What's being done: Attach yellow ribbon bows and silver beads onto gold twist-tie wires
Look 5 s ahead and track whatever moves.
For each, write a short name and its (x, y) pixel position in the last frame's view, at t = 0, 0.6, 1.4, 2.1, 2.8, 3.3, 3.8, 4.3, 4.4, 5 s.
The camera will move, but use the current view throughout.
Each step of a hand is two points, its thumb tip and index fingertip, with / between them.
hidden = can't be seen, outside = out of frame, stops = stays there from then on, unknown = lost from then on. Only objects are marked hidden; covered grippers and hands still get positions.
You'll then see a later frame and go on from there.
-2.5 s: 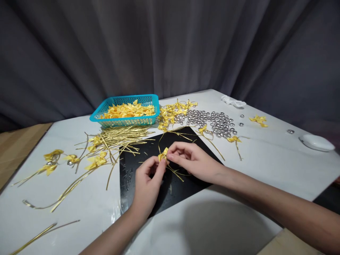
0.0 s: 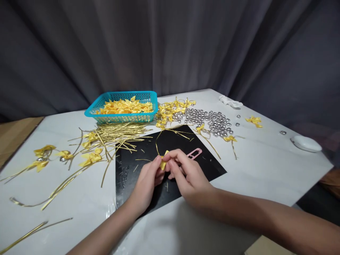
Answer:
yellow ribbon bow with silver bead: (164, 161) (165, 163) (158, 155) (166, 159) (173, 167) (162, 156) (172, 169) (176, 175) (169, 166) (161, 159)
gold thread with needle: hidden hidden hidden (177, 151) (165, 152) (178, 165) (181, 187) (168, 158) (168, 150) (165, 180)
left hand: (160, 156)/(157, 175) (163, 165)/(162, 181) (152, 155)/(151, 173) (163, 162)/(156, 179) (170, 169)/(161, 185) (157, 157)/(151, 174) (169, 171)/(157, 185) (172, 176)/(159, 191) (165, 167)/(155, 183) (156, 158)/(150, 175)
right hand: (167, 163)/(162, 163) (165, 164)/(166, 164) (170, 164)/(168, 163) (185, 144)/(185, 149) (160, 140)/(161, 143) (192, 168)/(190, 175) (194, 177)/(193, 190) (166, 147)/(166, 150) (171, 143)/(171, 146) (184, 196)/(183, 204)

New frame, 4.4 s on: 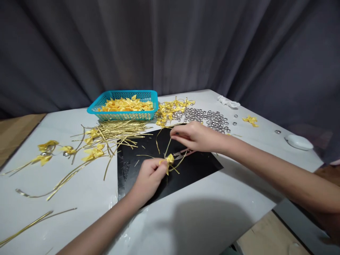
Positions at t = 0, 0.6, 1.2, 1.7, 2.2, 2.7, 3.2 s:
yellow ribbon bow with silver bead: (169, 160) (161, 154) (165, 160) (164, 159) (167, 160) (167, 165) (162, 164)
gold thread with needle: (168, 146) (165, 174) (166, 184) (165, 181) (170, 177) (171, 175) (171, 173)
left hand: (165, 161)/(156, 176) (156, 153)/(150, 169) (158, 161)/(156, 177) (159, 160)/(153, 176) (164, 160)/(157, 176) stops
right hand: (171, 139)/(171, 142) (183, 188)/(181, 196) (165, 176)/(167, 173) (165, 169)/(165, 171) (166, 161)/(163, 158) (159, 153)/(163, 155) (157, 154)/(159, 157)

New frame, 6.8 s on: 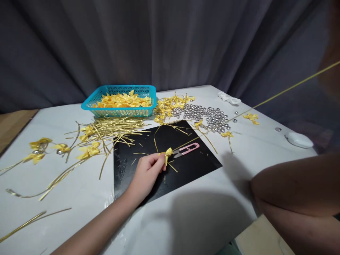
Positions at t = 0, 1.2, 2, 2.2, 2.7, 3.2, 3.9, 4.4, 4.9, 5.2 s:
yellow ribbon bow with silver bead: (168, 154) (164, 154) (167, 158) (163, 156) (158, 156) (165, 168) (170, 164) stops
pink thread snips: (186, 149) (186, 149) (186, 149) (186, 149) (186, 149) (186, 149) (185, 150) (183, 141) (188, 158) (185, 158)
gold thread with needle: (244, 113) (249, 140) (240, 106) (221, 94) (173, 128) (176, 128) (171, 135) stops
left hand: (165, 155)/(161, 171) (156, 156)/(152, 166) (162, 157)/(158, 171) (159, 157)/(160, 172) (155, 153)/(144, 166) (167, 165)/(173, 160) (172, 175)/(174, 157) (169, 165)/(169, 152) (168, 167)/(168, 152) (168, 168)/(168, 152)

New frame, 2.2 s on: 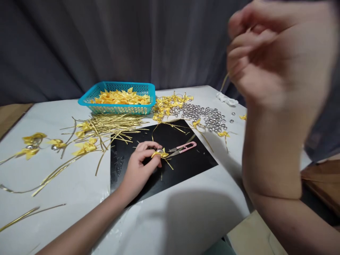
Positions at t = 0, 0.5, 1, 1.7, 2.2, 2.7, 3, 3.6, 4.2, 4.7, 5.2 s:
yellow ribbon bow with silver bead: (161, 154) (156, 153) (163, 166) (167, 161) (167, 161) (167, 161) (168, 162) stops
pink thread snips: (183, 149) (183, 149) (183, 149) (182, 149) (181, 139) (185, 156) (183, 155) (181, 155) (183, 151) (181, 154) (181, 154)
gold thread with needle: (219, 94) (171, 127) (174, 126) (169, 133) stops
left hand: (157, 155)/(157, 169) (152, 150)/(142, 163) (165, 162)/(170, 157) (169, 172)/(172, 154) (166, 163)/(166, 150) (165, 165)/(166, 150) (165, 166)/(166, 150) (165, 166)/(165, 149) stops
right hand: (233, 27)/(233, 36) (196, 76)/(196, 78) (186, 81)/(185, 84) (181, 152)/(177, 145) (185, 143)/(183, 143) (177, 158)/(182, 162) (176, 159)/(181, 162) (175, 162)/(181, 162) (178, 155)/(183, 157) (174, 159)/(181, 160) (175, 161)/(181, 160)

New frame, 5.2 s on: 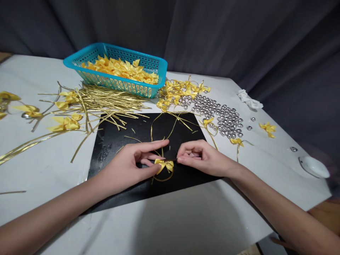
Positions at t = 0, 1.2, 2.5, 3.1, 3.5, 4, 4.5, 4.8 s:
yellow ribbon bow with silver bead: (164, 166) (165, 166) (165, 163) (162, 148) (165, 155) stops
pink thread snips: (184, 159) (183, 161) (186, 142) (189, 139) stops
left hand: (161, 168)/(164, 142) (161, 169)/(165, 143) (162, 164)/(162, 135) (152, 145)/(149, 146) (164, 157)/(162, 148) (166, 167)/(158, 155) (163, 160)/(161, 159) (163, 156)/(163, 164)
right hand: (173, 166)/(181, 164) (171, 168)/(180, 165) (186, 145)/(184, 136) (169, 148)/(169, 152) (166, 155)/(168, 150) (162, 156)/(164, 161) (159, 157)/(163, 163) (159, 158)/(164, 164)

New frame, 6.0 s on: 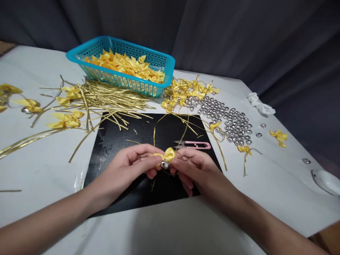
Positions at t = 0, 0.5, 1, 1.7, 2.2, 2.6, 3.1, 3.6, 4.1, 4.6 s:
yellow ribbon bow with silver bead: (167, 157) (168, 161) (169, 161) (172, 157) (181, 148) (169, 160) (167, 164) (167, 155) (165, 158) (162, 165)
left hand: (161, 158)/(164, 160) (164, 159)/(163, 166) (163, 160)/(160, 172) (162, 156)/(161, 159) (166, 166)/(161, 178) (165, 163)/(161, 166) (162, 161)/(154, 183) (167, 163)/(163, 175) (166, 166)/(158, 179) (165, 173)/(154, 185)
right hand: (168, 158)/(169, 165) (160, 172)/(165, 164) (161, 169)/(167, 164) (171, 161)/(173, 149) (185, 150)/(184, 146) (170, 160)/(171, 158) (161, 173)/(167, 170) (170, 157)/(175, 174) (175, 153)/(170, 155) (172, 163)/(169, 163)

